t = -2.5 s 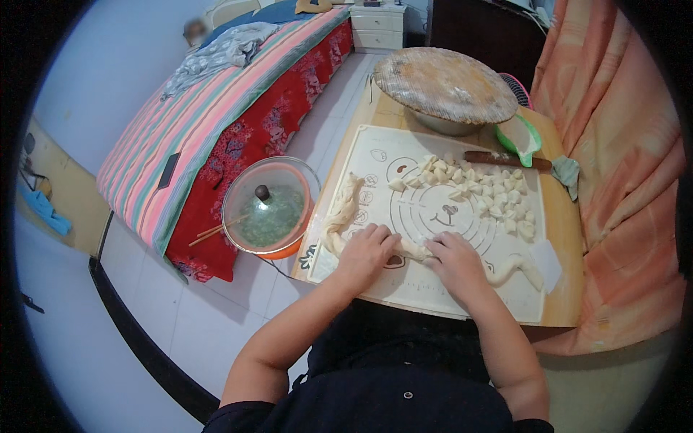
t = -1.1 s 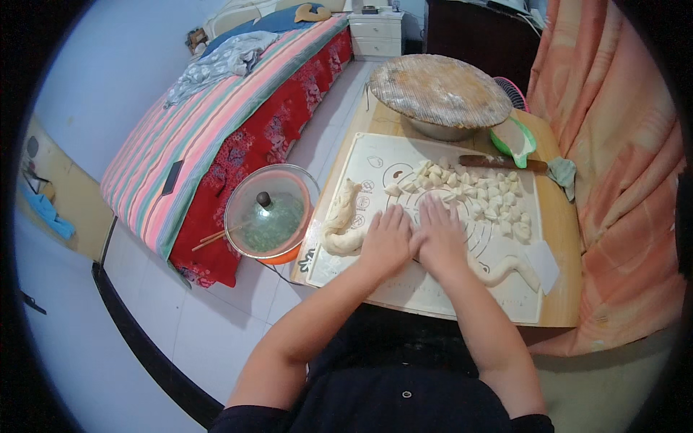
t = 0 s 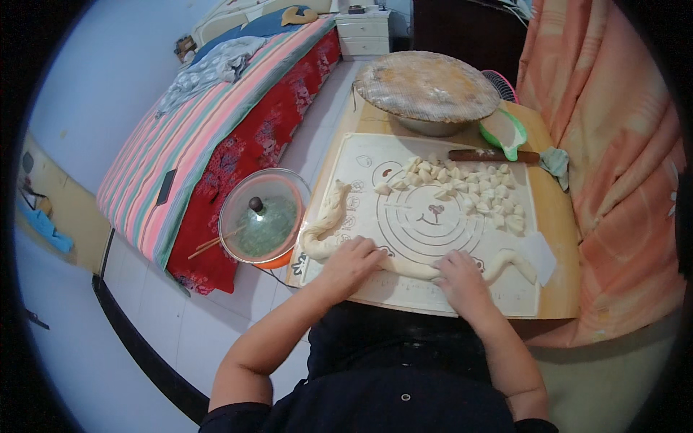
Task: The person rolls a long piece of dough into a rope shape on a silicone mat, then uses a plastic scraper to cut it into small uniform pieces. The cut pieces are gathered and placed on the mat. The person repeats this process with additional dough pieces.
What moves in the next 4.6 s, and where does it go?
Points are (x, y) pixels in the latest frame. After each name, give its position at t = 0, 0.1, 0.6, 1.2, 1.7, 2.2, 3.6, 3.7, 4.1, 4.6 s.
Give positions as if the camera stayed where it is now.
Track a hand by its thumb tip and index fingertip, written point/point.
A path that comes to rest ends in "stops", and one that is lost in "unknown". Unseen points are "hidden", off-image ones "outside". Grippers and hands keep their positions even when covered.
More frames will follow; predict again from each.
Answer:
long dough rope: (403, 266) (397, 264) (392, 289) (396, 249) (380, 263) (374, 256) (432, 259) (435, 261) (382, 265) (406, 260)
left hand: (375, 271)/(379, 254) (367, 268)/(371, 250) (388, 296)/(391, 262) (394, 230)/(382, 200) (434, 296)/(447, 267) (429, 261)/(425, 226) (421, 269)/(435, 249) (418, 271)/(431, 250) (441, 274)/(454, 253) (396, 274)/(408, 249)
right hand: (436, 282)/(437, 266) (425, 277)/(429, 258) (404, 295)/(407, 266) (416, 235)/(426, 206) (475, 299)/(484, 267) (468, 267)/(478, 241) (489, 285)/(493, 262) (483, 283)/(485, 262) (471, 278)/(470, 259) (502, 272)/(507, 252)

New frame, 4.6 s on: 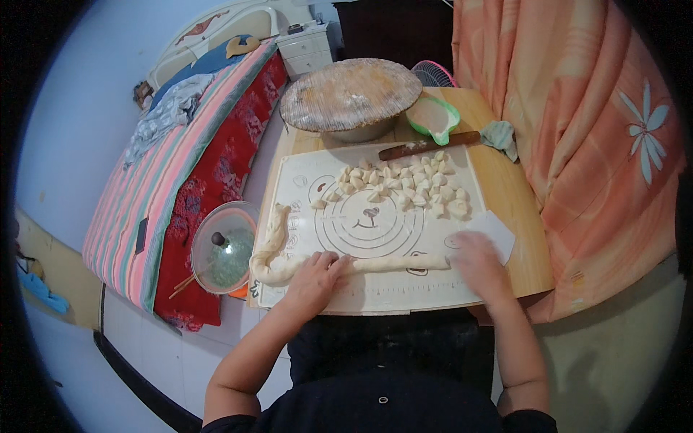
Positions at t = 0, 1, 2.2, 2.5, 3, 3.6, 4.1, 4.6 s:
long dough rope: (353, 266) (321, 286) (317, 289) (316, 288) (315, 287) (312, 285) (313, 274) (307, 264)
white plastic dough scraper: (494, 233) (465, 245) (436, 239) (418, 224) (425, 247) (418, 239) (409, 225) (397, 238)
left hand: (346, 281)/(352, 255) (435, 266)/(432, 252) (419, 253)/(415, 245) (415, 253)/(412, 247) (412, 266)/(410, 259) (401, 258)/(396, 249) (392, 260)/(387, 251) (393, 270)/(390, 259)
right hand: (457, 259)/(459, 238) (464, 247)/(474, 243) (441, 240)/(452, 235) (429, 228)/(440, 222) (433, 249)/(443, 243) (425, 238)/(437, 232) (414, 224)/(426, 220) (402, 242)/(413, 238)

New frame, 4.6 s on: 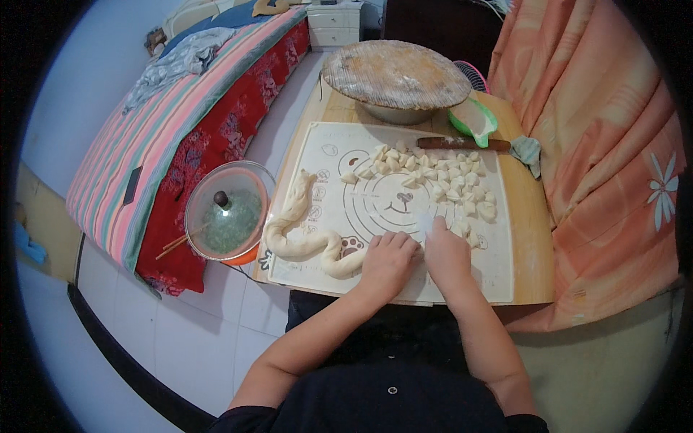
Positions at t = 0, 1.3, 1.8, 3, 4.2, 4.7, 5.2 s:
long dough rope: (325, 240) (309, 244) (305, 246) (294, 249) (308, 245) stops
white plastic dough scraper: (427, 227) (414, 230) (415, 217) (375, 220) (511, 245) stops
left hand: (414, 259)/(414, 248) (397, 256)/(396, 247) (388, 246)/(385, 236) (371, 259)/(373, 247) (384, 272)/(397, 257) (433, 278)/(452, 274) (452, 251)/(465, 243)
right hand: (428, 232)/(438, 230) (418, 234)/(429, 229) (419, 216)/(431, 212) (383, 228)/(393, 223) (518, 238)/(519, 233) (514, 246)/(526, 232) (483, 259)/(481, 247)

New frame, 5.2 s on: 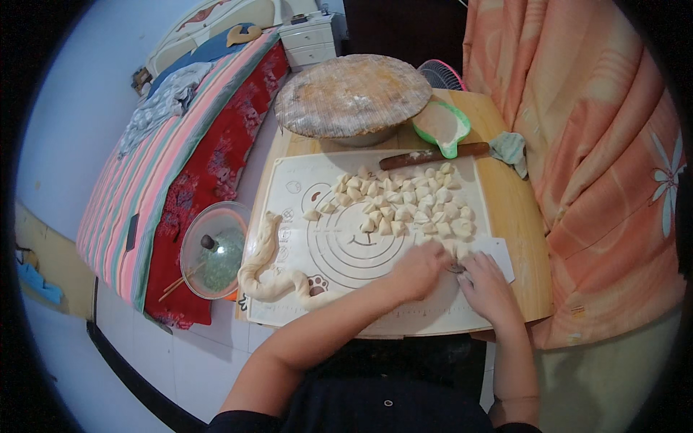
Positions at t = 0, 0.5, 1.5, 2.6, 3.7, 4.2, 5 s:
long dough rope: (288, 281) (288, 281) (288, 281) (303, 287) (319, 286) (326, 296) (278, 310)
left hand: (431, 275)/(446, 265) (369, 268)/(384, 253) (317, 241)/(324, 229) (296, 294)/(298, 278) (301, 254)/(268, 230) (214, 224)/(245, 200) (202, 235)/(224, 191)
right hand: (466, 281)/(463, 268) (447, 131)/(443, 124) (460, 178)/(456, 173) (399, 289)/(398, 281) (323, 278)/(330, 253) (252, 245)/(252, 222) (234, 181)/(239, 160)

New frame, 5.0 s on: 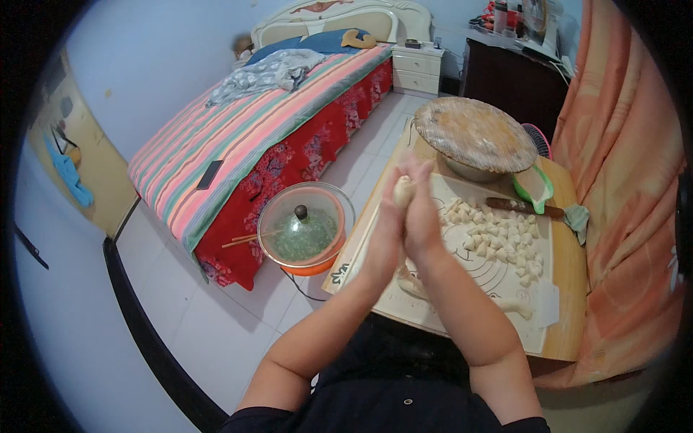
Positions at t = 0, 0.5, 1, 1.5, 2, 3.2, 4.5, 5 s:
long dough rope: (409, 283) (407, 275) (375, 245) (373, 266) (388, 279) (403, 282) (434, 286) (438, 291)
left hand: (382, 194)/(393, 169) (348, 148)/(363, 154) (305, 144)/(325, 148) (253, 173)/(269, 177) (317, 151)/(331, 170) (374, 261)/(374, 258) (437, 270)/(437, 241) (424, 298)/(441, 280)
right hand: (427, 165)/(409, 150) (380, 208)/(393, 171) (357, 254)/(369, 264) (382, 287)/(391, 277) (414, 301)/(424, 286) (437, 306)/(442, 285) (446, 290)/(459, 262) (487, 323)/(487, 304)

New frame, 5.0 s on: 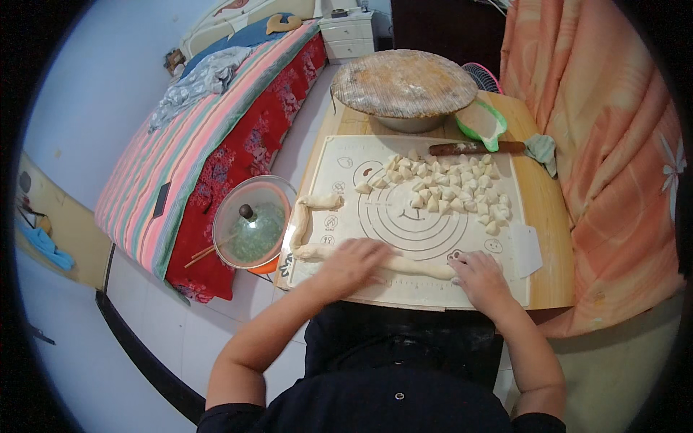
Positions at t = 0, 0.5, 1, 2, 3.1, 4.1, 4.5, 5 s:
long dough rope: (390, 262) (350, 258) (367, 262) (342, 256) (349, 262) (350, 259) (353, 249) (358, 254)
left hand: (380, 272)/(391, 248) (403, 279)/(418, 251) (488, 272)/(485, 234) (407, 246)/(402, 221) (425, 274)/(420, 241) (429, 273)/(425, 238) (435, 239)/(426, 207) (417, 276)/(428, 247)
right hand: (458, 282)/(453, 262) (493, 283)/(496, 267) (499, 219)/(470, 209) (436, 264)/(443, 233) (443, 269)/(449, 240) (433, 272)/(439, 242) (458, 249)/(467, 224) (475, 282)/(475, 257)

